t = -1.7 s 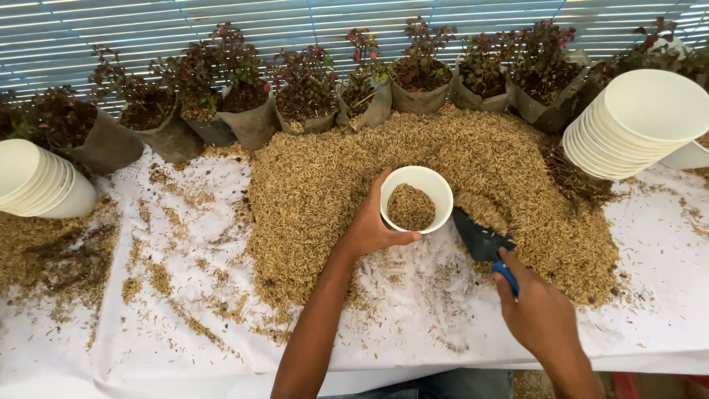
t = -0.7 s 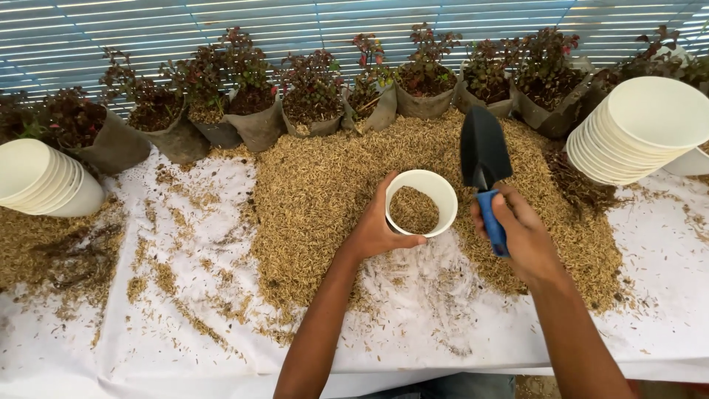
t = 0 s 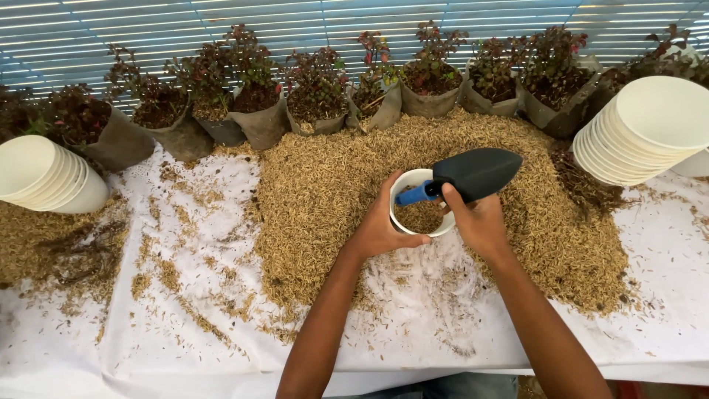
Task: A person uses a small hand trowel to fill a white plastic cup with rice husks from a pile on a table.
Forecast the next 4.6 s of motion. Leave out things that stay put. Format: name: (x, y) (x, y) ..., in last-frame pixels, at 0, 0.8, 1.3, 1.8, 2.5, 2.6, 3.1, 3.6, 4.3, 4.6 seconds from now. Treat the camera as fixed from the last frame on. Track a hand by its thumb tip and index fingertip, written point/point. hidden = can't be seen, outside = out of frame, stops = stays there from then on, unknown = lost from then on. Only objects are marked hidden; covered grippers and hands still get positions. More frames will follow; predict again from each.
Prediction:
black hand trowel with blue handle: (455, 181) (472, 178) (467, 187) (470, 184) (455, 187) (449, 190) (460, 182) (455, 182) (475, 185) (471, 193)
right hand: (447, 187)/(444, 179) (463, 188)/(464, 204) (452, 193)/(457, 219) (457, 193)/(459, 217) (444, 188)/(457, 233) (440, 192)/(454, 232) (451, 182)/(456, 218) (447, 187)/(449, 216) (466, 190)/(471, 211) (458, 199)/(469, 221)

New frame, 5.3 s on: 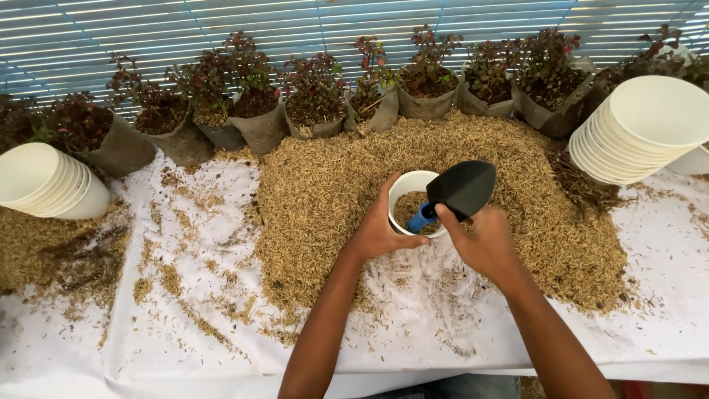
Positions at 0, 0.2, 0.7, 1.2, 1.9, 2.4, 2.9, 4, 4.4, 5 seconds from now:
black hand trowel with blue handle: (449, 197) (443, 197) (442, 188) (476, 186) (474, 186) (467, 184) (456, 195) (451, 187) (470, 186) (469, 188)
right hand: (440, 203)/(456, 234) (435, 202)/(449, 232) (433, 189)/(446, 223) (468, 184)/(469, 208) (463, 189)/(466, 208) (455, 189)/(457, 216) (446, 199)/(458, 234) (441, 191)/(448, 227) (460, 195)/(462, 216) (462, 197)/(462, 216)

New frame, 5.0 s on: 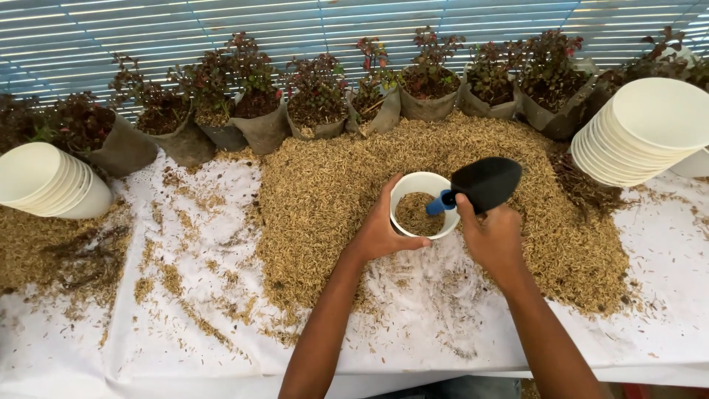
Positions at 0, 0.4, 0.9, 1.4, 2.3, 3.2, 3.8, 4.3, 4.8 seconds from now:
black hand trowel with blue handle: (471, 190) (462, 191) (448, 192) (474, 185) (485, 185) (504, 205) (483, 277) (472, 245) (499, 240)
right hand: (464, 198)/(463, 217) (453, 195)/(453, 221) (443, 193)/(452, 232) (468, 188)/(461, 211) (476, 188)/(463, 198) (504, 237)/(494, 205) (492, 300)/(492, 284) (479, 264)/(483, 248) (509, 268)/(517, 243)

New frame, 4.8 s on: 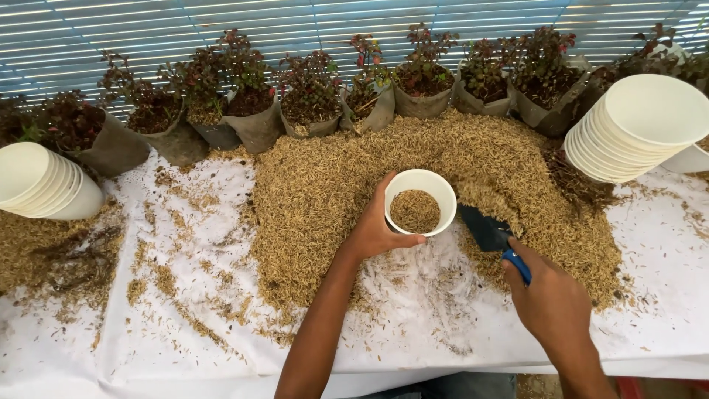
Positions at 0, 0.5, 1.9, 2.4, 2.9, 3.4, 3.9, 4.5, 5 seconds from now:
black hand trowel with blue handle: (495, 237) (459, 210) (490, 251) (470, 219) (490, 191) (505, 182) (474, 188) (474, 168) (470, 172)
right hand: (505, 265)/(513, 240) (476, 243)/(475, 216) (502, 278)/(506, 257) (485, 248)/(488, 225) (499, 215)/(494, 206) (463, 209)/(465, 189) (465, 192)/(462, 195) (466, 173)/(459, 183) (455, 174)/(455, 185)

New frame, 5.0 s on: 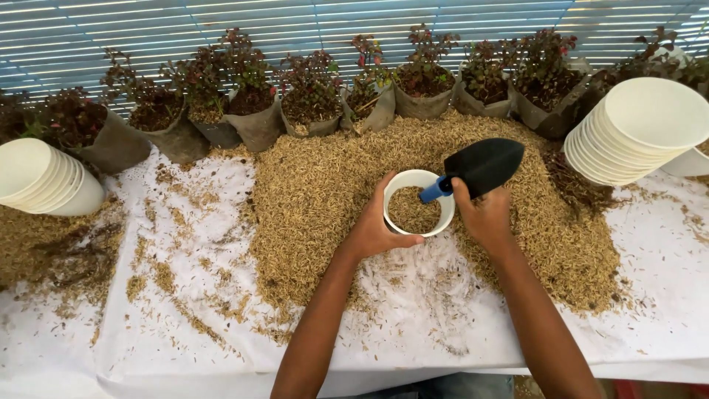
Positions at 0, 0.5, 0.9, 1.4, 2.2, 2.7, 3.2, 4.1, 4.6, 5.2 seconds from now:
black hand trowel with blue handle: (468, 174) (466, 181) (473, 185) (464, 185) (442, 195) (460, 190) (444, 195) (448, 197) (452, 197) (441, 197)
right hand: (452, 175)/(452, 186) (453, 193)/(451, 195) (461, 191)/(458, 179) (448, 194)/(446, 186) (435, 207)/(428, 200) (452, 202)/(446, 191) (435, 201)/(428, 184) (437, 207)/(436, 189) (452, 214)/(441, 200) (437, 212)/(429, 197)

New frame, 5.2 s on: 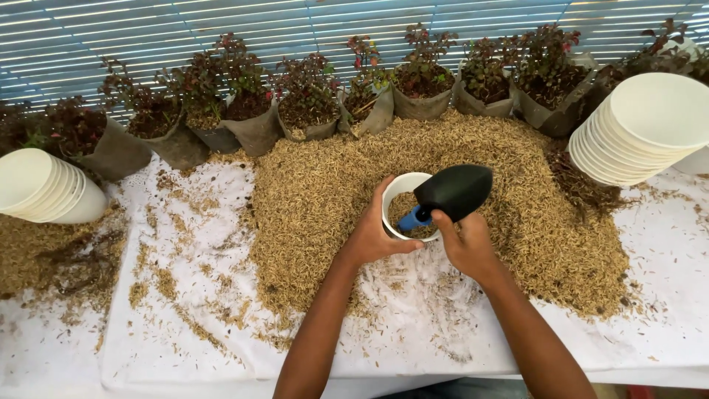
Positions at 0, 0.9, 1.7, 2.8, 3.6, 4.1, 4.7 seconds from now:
black hand trowel with blue handle: (441, 199) (455, 197) (462, 187) (464, 190) (449, 193) stops
right hand: (437, 214)/(428, 199) (456, 214)/(455, 185) (457, 200)/(453, 177) (456, 196)/(450, 212) (448, 208)/(443, 195) (442, 217)/(437, 207) (447, 211)/(435, 205)

